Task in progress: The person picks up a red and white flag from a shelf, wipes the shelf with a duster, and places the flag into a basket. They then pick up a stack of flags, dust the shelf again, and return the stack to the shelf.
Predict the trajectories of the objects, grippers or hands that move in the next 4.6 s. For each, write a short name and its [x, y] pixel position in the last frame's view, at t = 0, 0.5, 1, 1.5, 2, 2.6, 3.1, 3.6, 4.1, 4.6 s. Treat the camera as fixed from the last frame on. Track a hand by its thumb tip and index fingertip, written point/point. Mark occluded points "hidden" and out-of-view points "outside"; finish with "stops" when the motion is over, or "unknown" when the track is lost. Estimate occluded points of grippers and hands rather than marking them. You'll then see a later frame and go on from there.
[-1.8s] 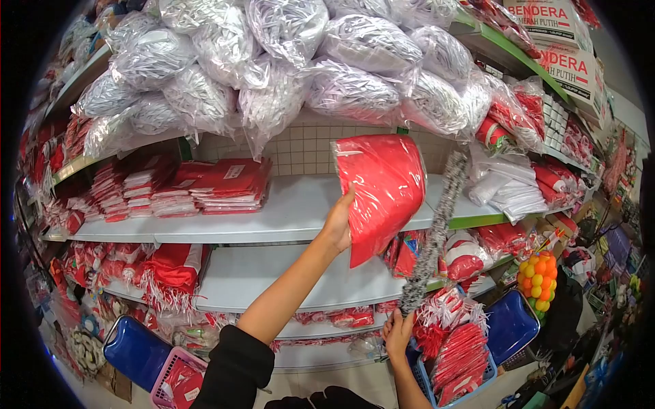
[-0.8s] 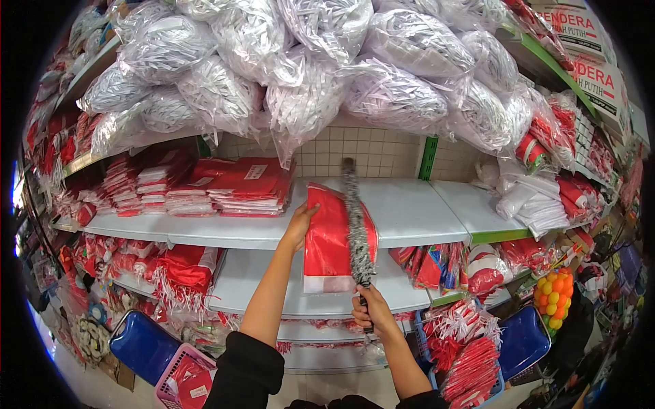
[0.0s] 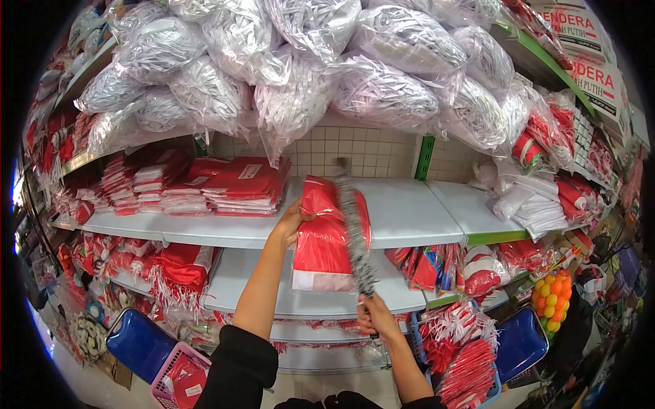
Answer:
grey fluffy duster: [356, 247] [349, 250] [364, 256] [315, 258] [359, 246] [393, 221] [398, 216] stops
packaged red and white flag: [330, 235] [333, 235] [332, 233] [338, 230] [332, 234] [337, 234] [337, 230] [330, 238] [299, 242] [256, 164]
left hand: [314, 217]/[315, 196] [308, 212]/[303, 194] [305, 214]/[299, 194] [303, 215]/[295, 193] [306, 210]/[298, 190] [310, 211]/[303, 191] [317, 212]/[309, 186] [305, 186]/[328, 166] [234, 256]/[254, 257] [204, 182]/[204, 166]
right hand: [362, 297]/[362, 302] [355, 318]/[359, 310] [324, 312]/[325, 315] [333, 315]/[336, 315] [359, 312]/[367, 304] [404, 249]/[413, 241] [355, 231]/[364, 208] [367, 206]/[339, 199] [322, 212]/[300, 208] [290, 125]/[274, 123]

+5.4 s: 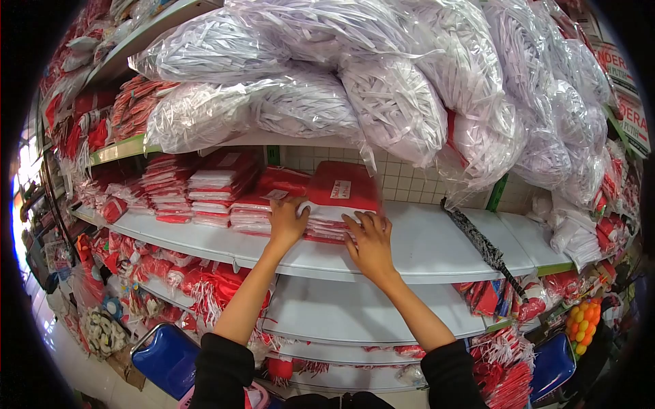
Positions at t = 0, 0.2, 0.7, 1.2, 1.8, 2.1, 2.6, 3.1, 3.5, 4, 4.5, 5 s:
packaged red and white flag: outside outside outside outside outside outside outside [187, 405] [166, 396] [203, 407] [394, 361] [494, 282]
left hand: [307, 211]/[305, 200] [305, 213]/[305, 204] [310, 216]/[306, 205] [303, 312]/[285, 295] outside outside outside outside [193, 398]/[218, 395] [193, 375]/[228, 375] [289, 341]/[333, 340] [435, 267]/[430, 257]
right hand: [348, 237]/[348, 218] [348, 240]/[348, 221] [350, 246]/[352, 222] [340, 321]/[336, 301] outside outside outside [233, 404]/[233, 402] [200, 406]/[196, 402] [274, 365]/[267, 356] [450, 341]/[446, 329] [548, 273]/[536, 267]

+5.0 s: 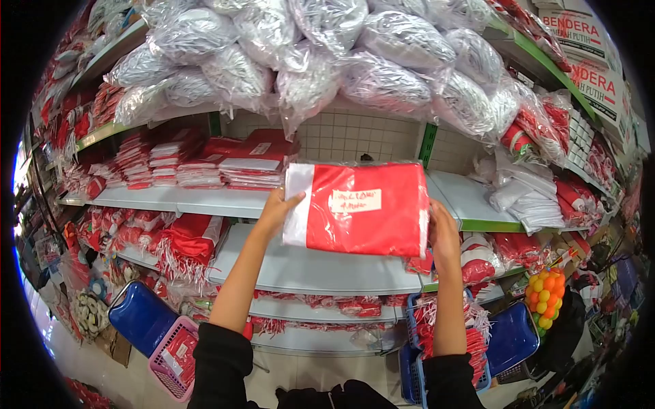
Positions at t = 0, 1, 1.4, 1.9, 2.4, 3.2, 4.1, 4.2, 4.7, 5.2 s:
grey fluffy duster: [367, 158] [368, 234] [323, 231] [342, 241] [364, 239] [314, 230] [336, 224] [348, 237] [364, 242] [426, 226]
packaged red and white flag: [355, 209] [342, 207] [342, 209] [342, 208] [343, 208] [342, 210] stops
left hand: [304, 196]/[305, 190] [306, 193]/[306, 185] [305, 195]/[304, 184] [305, 193]/[299, 180] [304, 192]/[301, 182] [296, 186]/[300, 184] [294, 186]/[293, 179] stops
right hand: [432, 207]/[420, 202] [348, 294]/[356, 283] [333, 304]/[336, 293] [348, 297]/[358, 283] [344, 289]/[348, 282] [317, 282]/[320, 275] [334, 280]/[337, 275] [345, 290]/[348, 288] [354, 300]/[356, 297] [389, 260]/[388, 261]

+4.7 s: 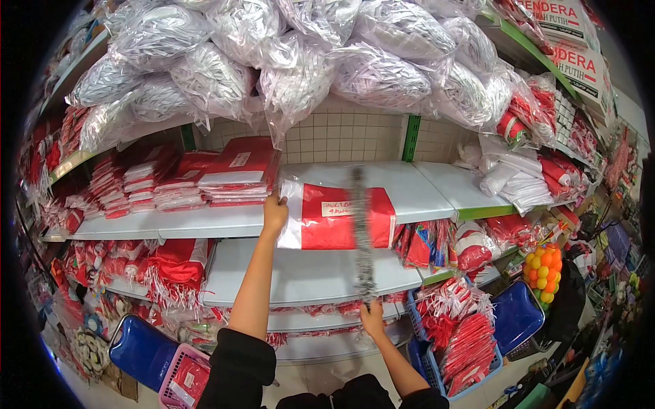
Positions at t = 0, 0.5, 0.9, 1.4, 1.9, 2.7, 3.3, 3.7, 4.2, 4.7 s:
grey fluffy duster: [362, 245] [424, 222] [418, 208] [423, 216] [407, 228] [472, 270] [354, 266] [324, 250] [352, 242] [355, 256]
packaged red and white flag: [337, 217] [338, 218] [335, 221] [348, 261] [369, 287] [400, 230] [350, 220] [345, 216] stops
left hand: [284, 199]/[282, 188] [285, 200]/[282, 189] [289, 199]/[286, 188] [300, 234]/[302, 223] [350, 251]/[362, 280] [381, 219]/[385, 219] [306, 184]/[316, 186] [288, 183]/[298, 177] [292, 188]/[298, 188] [302, 185]/[308, 188]
right hand: [360, 306]/[361, 303] [390, 260]/[389, 262] [389, 247]/[392, 252] [403, 273]/[401, 277] [377, 281]/[378, 278] [425, 300]/[426, 287] [356, 325]/[361, 315] [335, 308]/[339, 294] [336, 295]/[349, 275] [362, 309]/[370, 294]

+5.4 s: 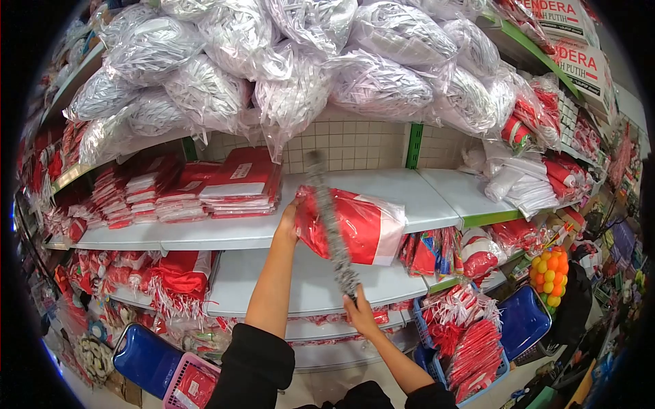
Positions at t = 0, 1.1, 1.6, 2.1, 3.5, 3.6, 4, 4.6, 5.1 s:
grey fluffy duster: [335, 237] [394, 221] [410, 203] [404, 199] stops
packaged red and white flag: [350, 226] [347, 226] [347, 225] [337, 252] [229, 204] [229, 191] [232, 166] stops
left hand: [304, 197]/[315, 197] [303, 195]/[313, 196] [300, 198]/[309, 198] [307, 220]/[317, 221] [182, 166]/[205, 163] [187, 148]/[208, 145] [211, 176]/[217, 173] [214, 191]/[216, 180] [211, 189]/[207, 180]
right hand: [347, 296]/[358, 280] [402, 265]/[413, 248] [412, 216]/[423, 207] [386, 257]/[383, 251] [251, 262]/[219, 244] [238, 235]/[210, 216] [229, 196]/[229, 181] [218, 197]/[228, 180] [217, 199]/[225, 180]

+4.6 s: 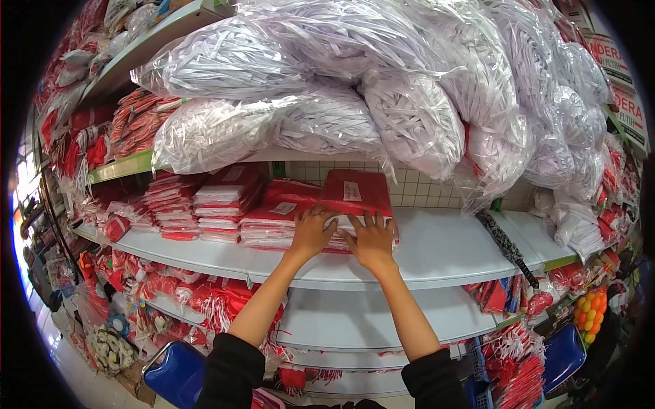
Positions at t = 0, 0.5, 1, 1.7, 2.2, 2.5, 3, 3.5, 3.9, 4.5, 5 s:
packaged red and white flag: [356, 196] [357, 198] [357, 201] [353, 213] stops
packaged red and white flag: outside outside outside outside outside outside outside outside outside [252, 385] [337, 361]
left hand: [335, 224]/[336, 211] [331, 222]/[325, 209] [318, 256]/[316, 234] outside outside outside outside outside outside [240, 392]/[251, 388] [319, 368]/[323, 353]
right hand: [343, 233]/[353, 214] [342, 235]/[352, 213] [350, 236]/[359, 213] outside outside outside outside/[253, 408] outside outside/[246, 406] [271, 407]/[269, 389] [388, 371]/[380, 354]

